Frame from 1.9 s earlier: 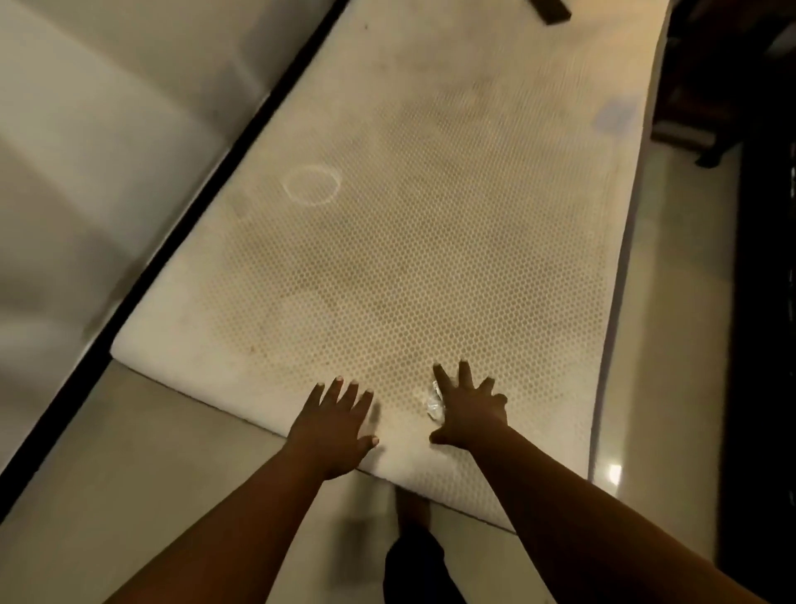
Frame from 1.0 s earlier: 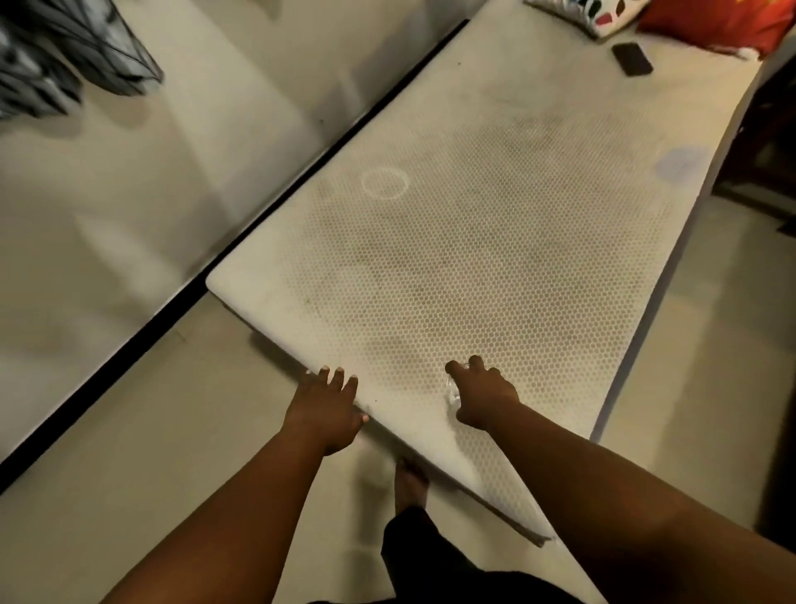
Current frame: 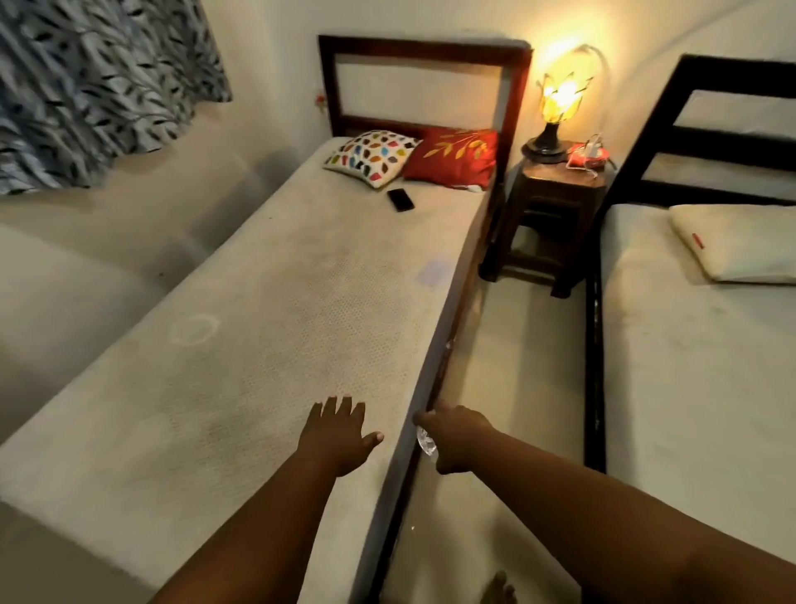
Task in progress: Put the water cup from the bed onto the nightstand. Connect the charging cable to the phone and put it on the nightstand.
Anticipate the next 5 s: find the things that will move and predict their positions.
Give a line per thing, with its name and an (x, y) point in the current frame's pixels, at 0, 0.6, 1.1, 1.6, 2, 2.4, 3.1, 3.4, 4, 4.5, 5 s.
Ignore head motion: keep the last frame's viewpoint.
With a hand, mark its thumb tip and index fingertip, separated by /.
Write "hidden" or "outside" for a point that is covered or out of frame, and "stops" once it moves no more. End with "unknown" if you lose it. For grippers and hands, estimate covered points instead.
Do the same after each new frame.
clear glass cup: (428, 442) (542, 317) (568, 230) (567, 171) (560, 155) (550, 161) (545, 163) (553, 162) stops
left hand: (379, 429)/(359, 394) (493, 295)/(471, 278) (522, 196)/(505, 184) (526, 154)/(509, 147) (526, 144)/(512, 139) (521, 149)/(509, 147) (534, 155)/(519, 156) (527, 141)/(511, 141) (480, 107)/(461, 103) (488, 109)/(470, 105) (570, 120)/(560, 114)
right hand: (443, 465)/(418, 418) (557, 328)/(537, 298) (570, 233)/(564, 208) (572, 172)/(566, 157) (563, 153)/(557, 142) (553, 157)/(549, 150) (543, 160)/(544, 152) (530, 145)/(529, 136) (489, 109)/(489, 88) (498, 110)/(501, 89) (583, 126)/(597, 116)

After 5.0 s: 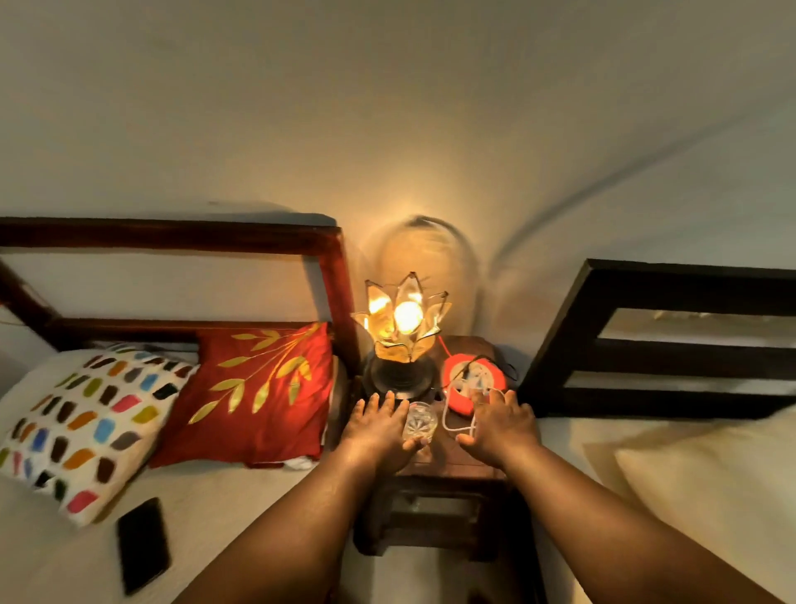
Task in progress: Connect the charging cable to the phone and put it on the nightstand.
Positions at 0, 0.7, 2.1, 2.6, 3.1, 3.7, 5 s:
black smartphone: (143, 545) (143, 545) (143, 545) (143, 545) (143, 545) (143, 545) (172, 515)
white charging cable: (458, 423) (458, 423) (480, 476) outside outside outside (285, 543)
left hand: (425, 433)/(405, 393) (461, 405)/(439, 384) (472, 541)/(472, 522) outside outside outside (191, 495)/(195, 509)
right hand: (454, 433)/(474, 387) (501, 402)/(502, 388) (477, 552)/(464, 521) outside outside (170, 602)/(176, 603) (213, 512)/(212, 522)

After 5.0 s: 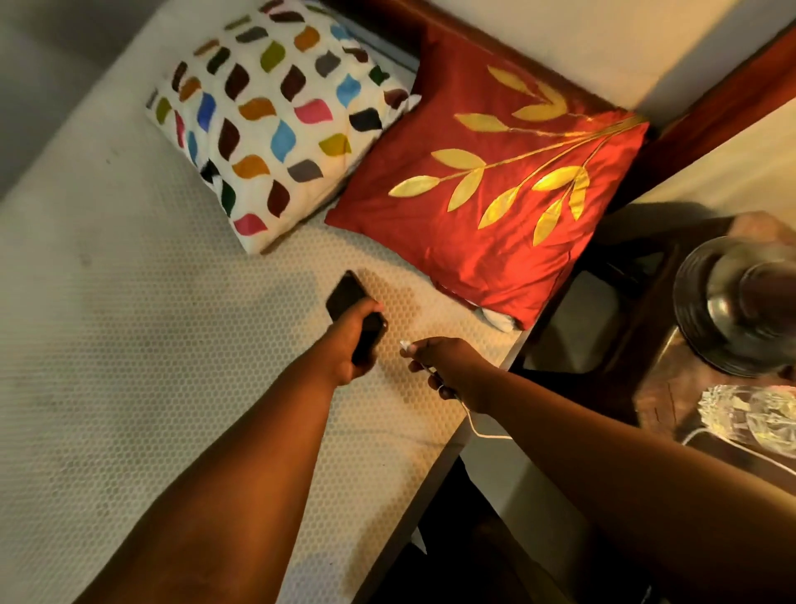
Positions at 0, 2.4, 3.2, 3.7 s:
black smartphone: (356, 316) outside outside outside
white charging cable: (479, 432) outside outside outside
left hand: (381, 305)/(381, 322) outside (781, 490)/(735, 420) (743, 494)/(700, 426)
right hand: (409, 348)/(404, 358) outside outside outside

